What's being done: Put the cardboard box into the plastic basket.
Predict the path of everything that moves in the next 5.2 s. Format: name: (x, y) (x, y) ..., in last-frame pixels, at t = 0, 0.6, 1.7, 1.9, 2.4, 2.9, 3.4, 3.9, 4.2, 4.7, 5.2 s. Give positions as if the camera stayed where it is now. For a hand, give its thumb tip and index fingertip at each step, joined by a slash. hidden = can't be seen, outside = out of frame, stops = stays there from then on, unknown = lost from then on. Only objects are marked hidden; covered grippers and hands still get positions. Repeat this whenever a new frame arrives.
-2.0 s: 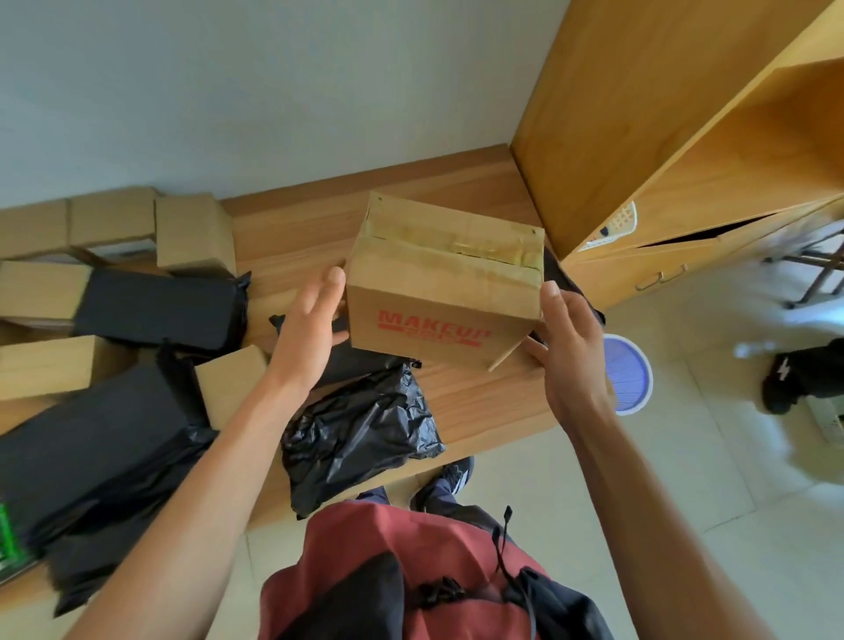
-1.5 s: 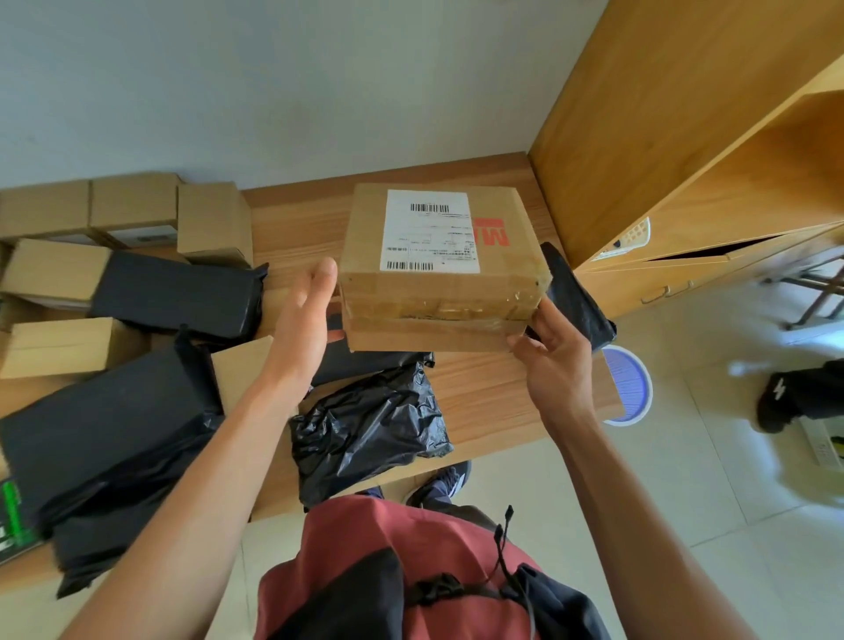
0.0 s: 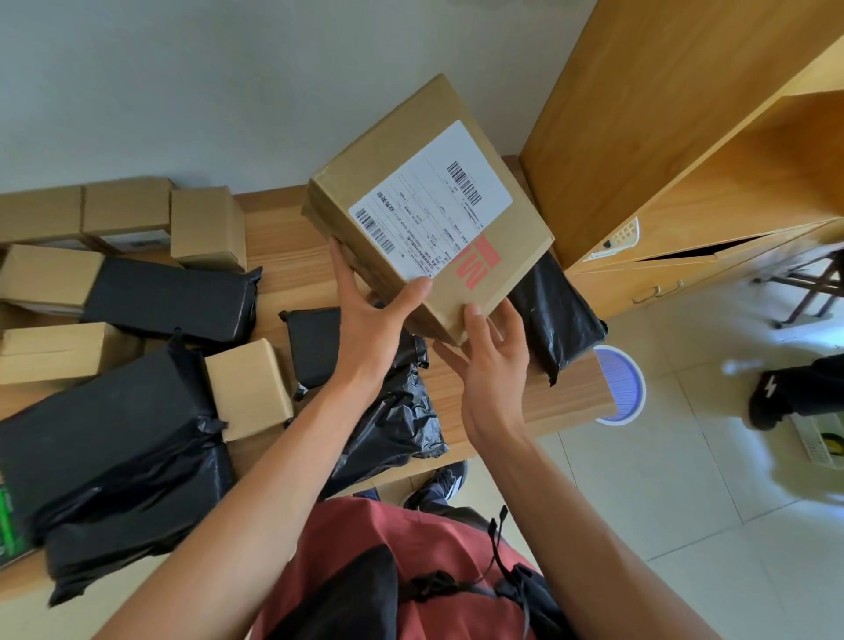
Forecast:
cardboard box with red lettering: (430, 211) (432, 268) (370, 244) (344, 255) (329, 276) (198, 359) outside outside hidden hidden hidden
left hand: (427, 284)/(344, 231) (379, 271)/(374, 235) (319, 266)/(292, 225) (285, 273)/(286, 239) (264, 298)/(245, 276) (160, 419)/(71, 389) outside outside outside unknown
right hand: (472, 307)/(491, 291) (487, 316)/(480, 293) (491, 288)/(531, 256) (475, 277)/(506, 242) (436, 290)/(439, 252) (336, 332)/(342, 274) (82, 458)/(85, 377) outside outside outside outside

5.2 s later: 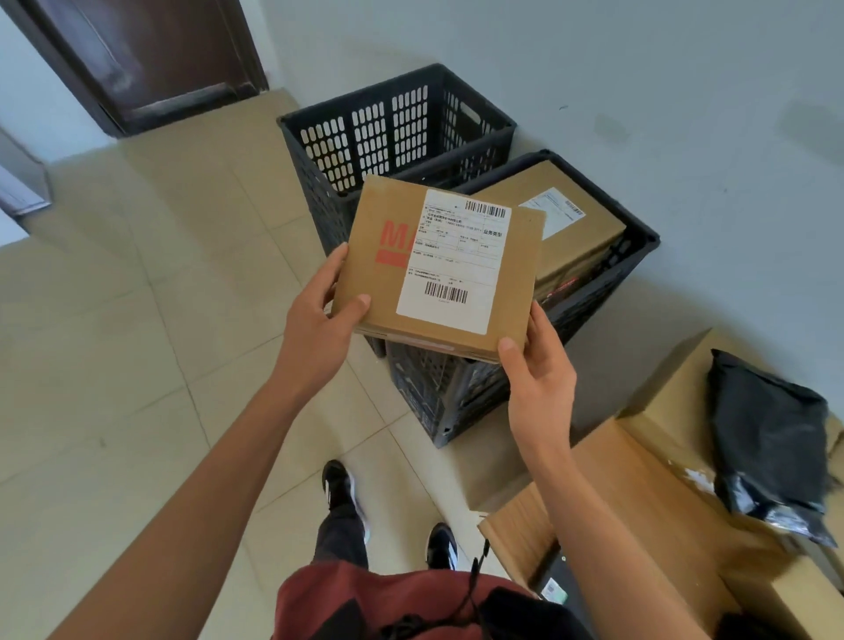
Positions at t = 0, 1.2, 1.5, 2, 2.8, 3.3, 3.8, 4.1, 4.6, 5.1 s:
cardboard box with red lettering: (440, 268) (462, 267) (457, 269) (457, 274) (458, 276) (455, 266) stops
left hand: (359, 295)/(342, 243) (410, 227)/(423, 200) (408, 233)/(427, 204) (402, 253)/(420, 246) (409, 257)/(428, 252) (422, 250)/(440, 242) (507, 375)/(530, 370) (553, 529)/(582, 526) outside outside
right hand: (505, 340)/(534, 300) (454, 312)/(491, 290) (452, 307)/(492, 281) (444, 301)/(485, 286) (449, 295)/(469, 281) (450, 290)/(472, 273) (528, 445)/(564, 438) outside outside outside

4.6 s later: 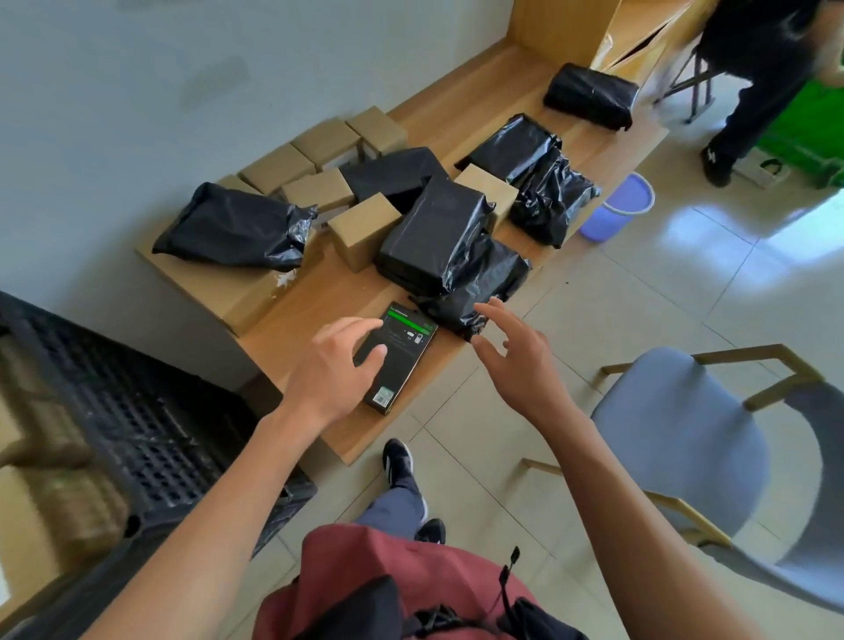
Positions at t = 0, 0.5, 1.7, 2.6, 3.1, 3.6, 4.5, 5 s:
large flat square cardboard box: (222, 267) (222, 267) (222, 267) (222, 267) (257, 278) (240, 269) (248, 276) (251, 272)
black plastic mailer bag: (237, 228) (237, 228) (241, 242) (340, 184) stops
left hand: (379, 345)/(377, 321) (378, 253)/(376, 237) (265, 310)/(244, 300) (273, 325)/(254, 305) (248, 332)/(206, 337) (222, 342)/(190, 333) (145, 328)/(171, 310) (214, 314)/(181, 308)
right hand: (476, 337)/(475, 303) (462, 250)/(460, 224) (281, 276)/(254, 250) (351, 211)/(337, 199) (317, 269)/(314, 240) (332, 252)/(310, 222) (304, 157)/(303, 204) (320, 224)/(300, 211)

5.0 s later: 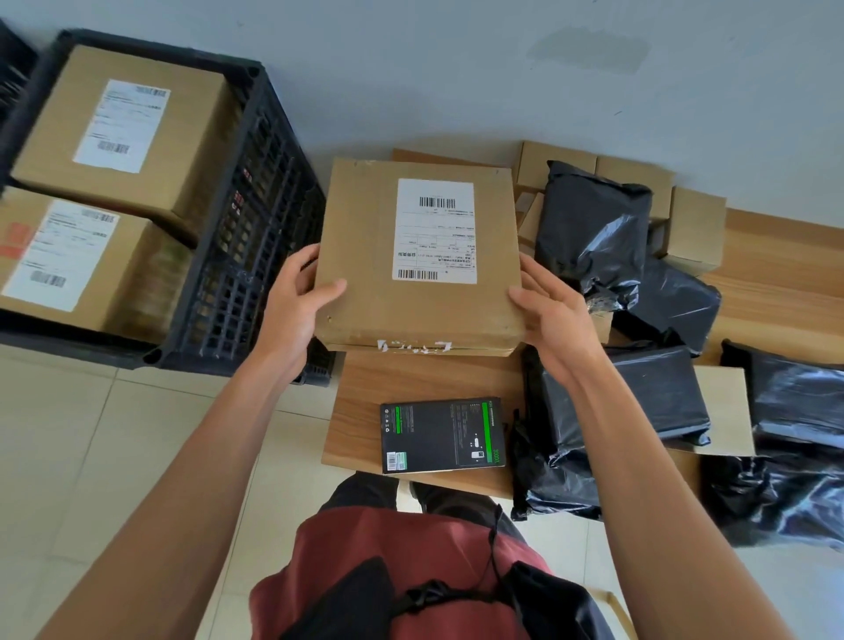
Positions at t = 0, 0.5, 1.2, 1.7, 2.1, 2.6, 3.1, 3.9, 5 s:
large flat square cardboard box: (419, 256) (429, 249) (412, 207) (429, 199) (413, 196) (241, 252) outside outside outside
left hand: (341, 282)/(328, 248) (320, 258)/(307, 238) (357, 275)/(317, 230) (286, 243)/(267, 232) (395, 286)/(328, 247) (204, 347)/(164, 305) outside outside outside
right hand: (511, 295)/(512, 259) (511, 272)/(525, 260) (532, 251)/(545, 261) (495, 276)/(518, 261) (426, 302)/(465, 266) (395, 274)/(388, 240) (88, 350)/(94, 295) outside outside

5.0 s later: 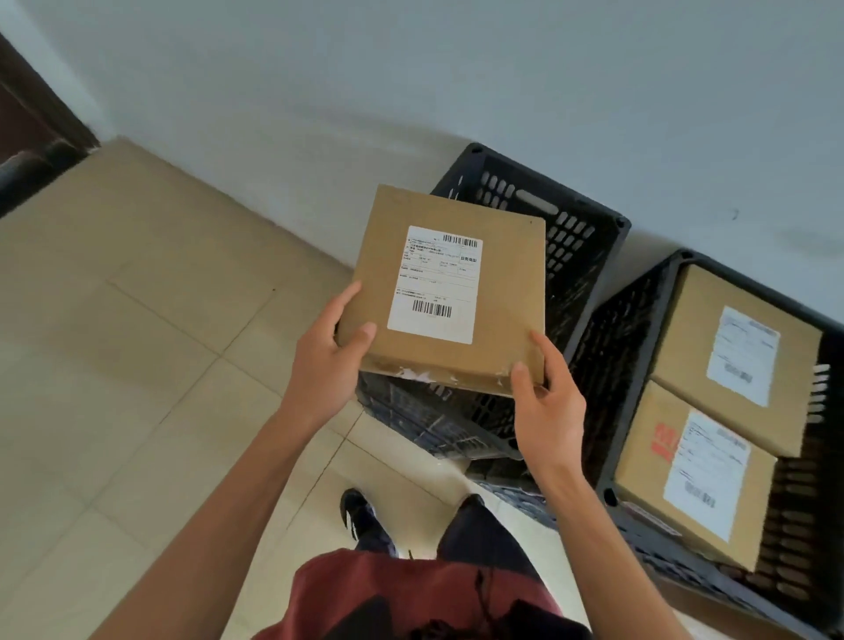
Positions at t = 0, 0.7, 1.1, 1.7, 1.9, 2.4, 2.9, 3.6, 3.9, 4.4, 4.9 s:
large flat square cardboard box: (446, 289) (479, 302) (481, 299) (479, 299) (476, 299) (477, 300) (478, 295) (466, 280) (466, 280) (466, 280) hidden
left hand: (368, 326)/(359, 283) (432, 281)/(431, 257) (439, 285)/(434, 259) (441, 297)/(441, 266) (438, 300)/(444, 274) (434, 315)/(440, 284) (445, 298)/(446, 282) (578, 304)/(593, 302) (758, 507)/(769, 497) outside outside
right hand: (523, 365)/(538, 330) (533, 342)/(558, 323) (518, 319)/(541, 301) (498, 329)/(517, 308) (489, 331)/(510, 311) (472, 331)/(482, 306) (487, 315)/(494, 302) (629, 377)/(641, 363) (787, 617)/(841, 614) outside outside

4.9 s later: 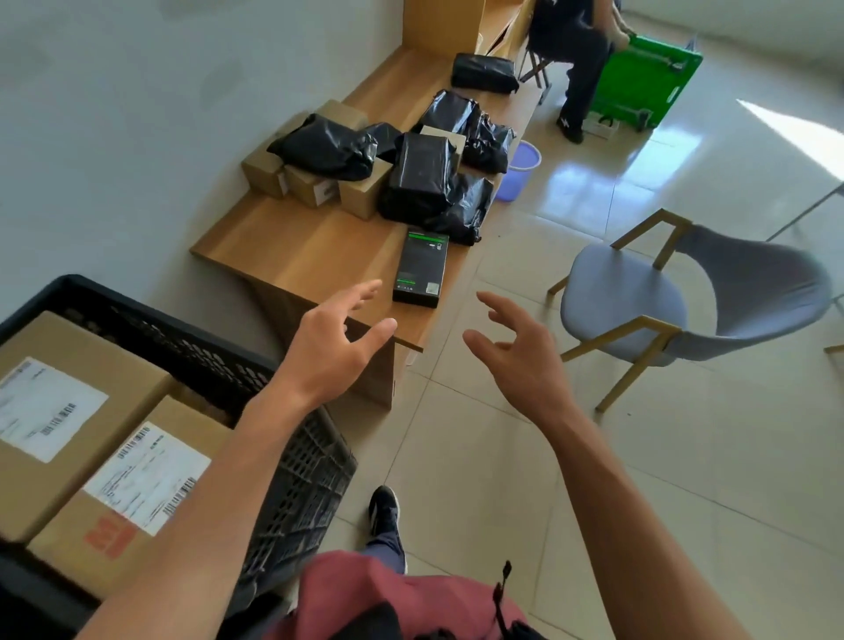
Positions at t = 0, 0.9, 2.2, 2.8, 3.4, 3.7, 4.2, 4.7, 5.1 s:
small cardboard box with white label: (444, 141) (444, 141) (444, 141) (438, 137) (435, 69) (422, 71) (424, 98) (424, 76) (431, 69)
left hand: (392, 318)/(380, 276) (496, 175)/(489, 154) (447, 109)/(436, 105) (442, 113)/(431, 111) (433, 97)/(414, 96) (447, 72)/(410, 81) (440, 124)/(414, 92) (427, 89)/(399, 82) (434, 84)/(407, 78)
right hand: (467, 330)/(479, 287) (554, 192)/(562, 162) (478, 117)/(467, 115) (457, 157)/(447, 136) (463, 61)/(447, 77) (452, 86)/(430, 94) (438, 72)/(424, 80) (445, 67)/(432, 65) (452, 57)/(440, 56)

